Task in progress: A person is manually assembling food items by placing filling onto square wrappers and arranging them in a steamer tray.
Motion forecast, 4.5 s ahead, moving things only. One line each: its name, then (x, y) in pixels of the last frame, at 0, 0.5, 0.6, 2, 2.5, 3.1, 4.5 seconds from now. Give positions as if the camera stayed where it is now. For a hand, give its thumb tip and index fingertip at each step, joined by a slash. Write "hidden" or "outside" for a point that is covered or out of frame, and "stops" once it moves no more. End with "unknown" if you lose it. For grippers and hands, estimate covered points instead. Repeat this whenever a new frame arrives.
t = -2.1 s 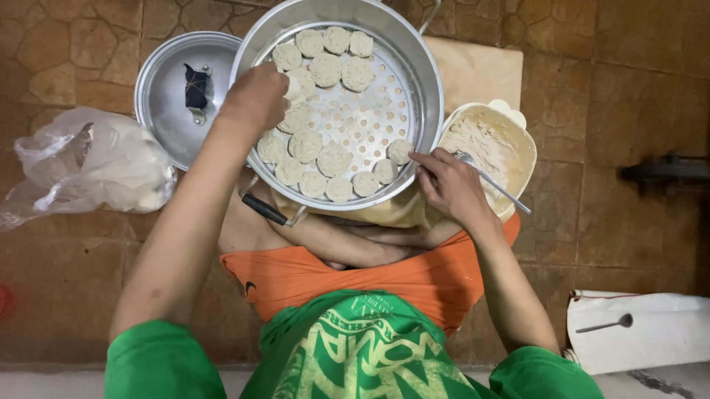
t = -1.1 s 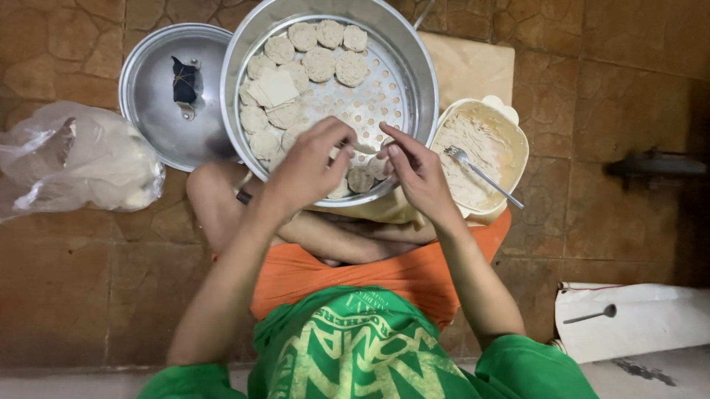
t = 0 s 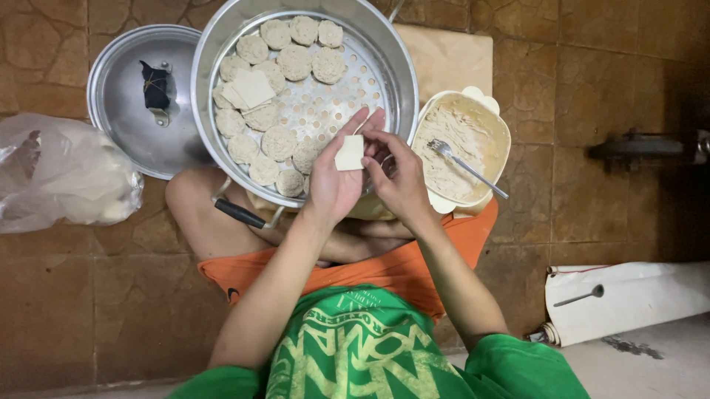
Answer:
metal fork: (467, 167) (467, 167) (467, 167) (465, 151) (481, 134) (456, 138) (466, 127)
right hand: (364, 159)/(366, 132) (365, 164)/(368, 127) (368, 162)/(373, 126) (476, 160)/(464, 156) (495, 151)/(490, 151) (458, 142)/(451, 142) (470, 137)/(470, 145)

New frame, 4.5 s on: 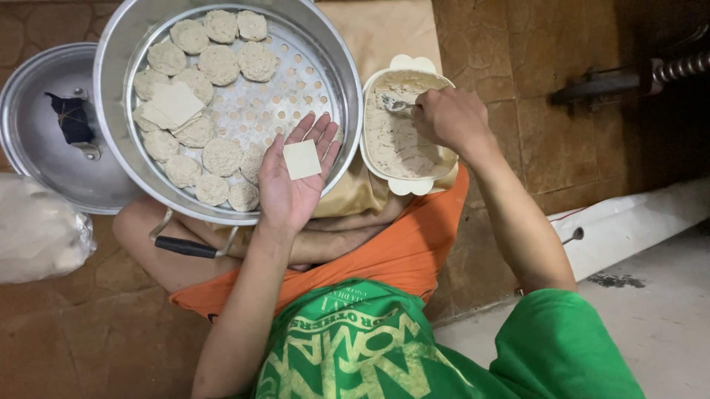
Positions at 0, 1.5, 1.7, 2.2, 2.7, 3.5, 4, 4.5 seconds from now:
square dough wrapper: (302, 160) (302, 159) (302, 158) (306, 160) (314, 165) (334, 159) (326, 151) (325, 150)
metal fork: (415, 104) (411, 111) (418, 114) (341, 156) (351, 155) (370, 151) (367, 152) (362, 155)
left hand: (282, 134)/(312, 115) (281, 134)/(312, 114) (282, 135)/(307, 111) (286, 134)/(314, 114) (298, 137)/(330, 121) (324, 146)/(344, 144) (315, 143)/(336, 131) (312, 144)/(334, 132)
right hand: (422, 113)/(425, 121) (413, 117)/(410, 114) (420, 117)/(414, 113) (374, 165)/(343, 154) (376, 156)/(355, 152) (392, 142)/(375, 144) (396, 149)/(373, 148) (392, 152)/(367, 151)

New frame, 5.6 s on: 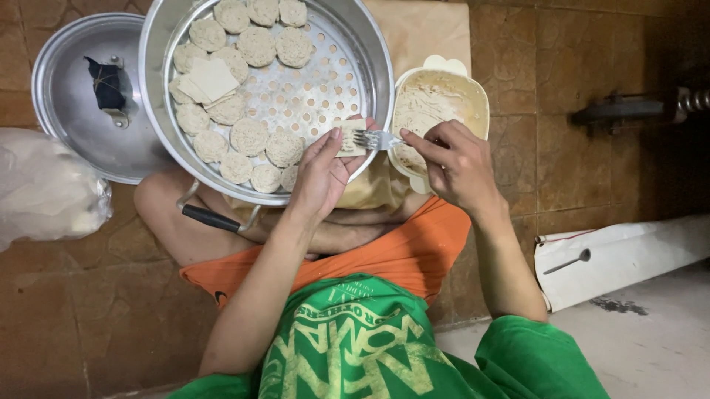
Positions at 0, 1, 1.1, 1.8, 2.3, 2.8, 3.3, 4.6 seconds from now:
right hand: (429, 143)/(406, 141) (424, 144)/(404, 140) (418, 149)/(396, 144) (416, 149)/(394, 143) (426, 150)/(400, 144) (428, 146)/(404, 142) (429, 144)/(404, 142) (427, 149)/(399, 142)

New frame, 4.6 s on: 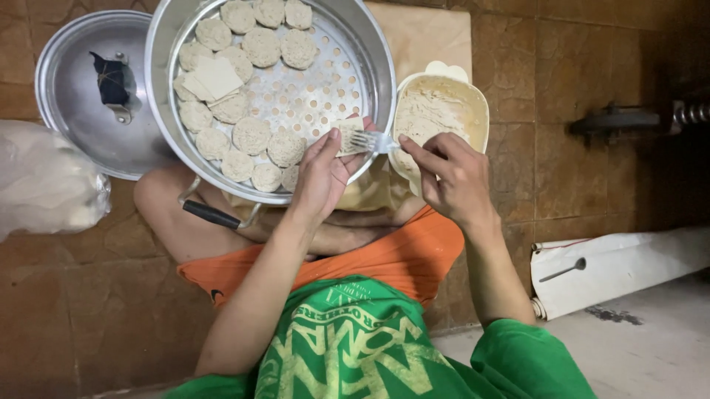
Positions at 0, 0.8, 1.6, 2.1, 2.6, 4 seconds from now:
metal fork: (398, 145) (402, 145) (387, 150) (386, 153) (393, 147) (397, 149)
right hand: (428, 153)/(401, 146) (430, 151)/(405, 145) (417, 159)/(391, 150) (413, 158)/(387, 153) (416, 154)/(396, 150) (420, 160)/(402, 153)

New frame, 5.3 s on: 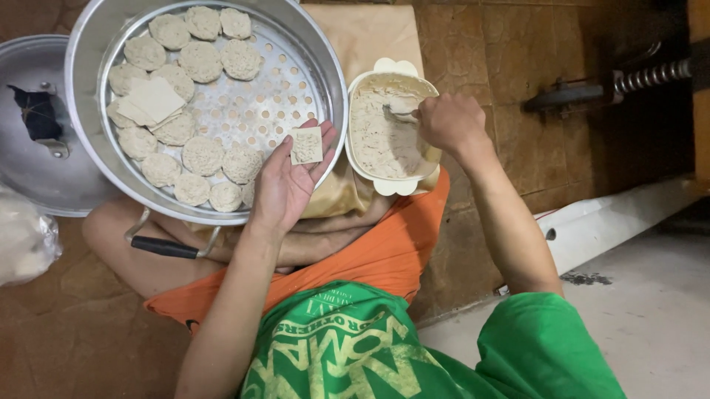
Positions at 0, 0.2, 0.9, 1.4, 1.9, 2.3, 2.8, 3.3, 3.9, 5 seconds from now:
metal fork: (415, 113) (412, 116) (405, 110) (406, 111) (412, 112) (373, 136) (352, 154) (359, 153) (356, 156) (356, 159)
left hand: (291, 138)/(314, 122) (292, 138)/(315, 123) (291, 137)/(314, 121) (291, 136)/(314, 120) (291, 138)/(314, 122) (298, 140)/(318, 124) (303, 143)/(319, 130) (302, 143)/(321, 128) (304, 146)/(319, 128) (297, 151)/(315, 141)
right hand: (421, 117)/(430, 123) (420, 113)/(425, 124) (411, 114)/(422, 120) (411, 113)/(416, 120) (418, 117)/(421, 117) (399, 151)/(380, 144) (371, 153)/(355, 152) (383, 154)/(362, 151) (382, 161)/(360, 156) (386, 163)/(359, 155)

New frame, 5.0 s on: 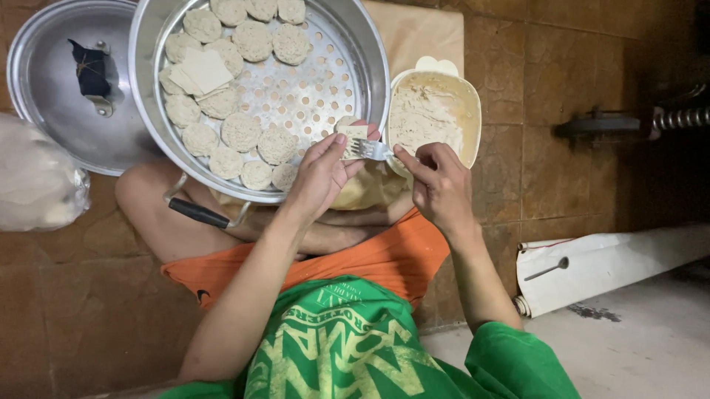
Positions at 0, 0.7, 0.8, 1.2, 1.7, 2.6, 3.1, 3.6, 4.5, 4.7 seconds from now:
square dough wrapper: (351, 142) (349, 141) (349, 140) (347, 140) (345, 138) (342, 137) (341, 136) (340, 135) stops
metal fork: (393, 155) (398, 152) (395, 150) (384, 152) (384, 147) (375, 153) (387, 149) (393, 150) (374, 151) (377, 149)
left hand: (336, 139)/(353, 132) (340, 132)/(358, 123) (336, 134)/(353, 127) (339, 132)/(356, 118) (337, 130)/(356, 116) (331, 129)/(352, 114) (332, 129)/(353, 112) (330, 128)/(350, 113) (327, 125)/(348, 109) (325, 127)/(344, 109)
right hand: (421, 163)/(396, 151) (426, 159)/(402, 149) (421, 161)/(398, 150) (410, 165)/(387, 155) (410, 160)/(389, 149) (396, 165)/(379, 156) (413, 161)/(391, 153) (420, 161)/(395, 150) (400, 162)/(378, 153) (404, 162)/(381, 150)

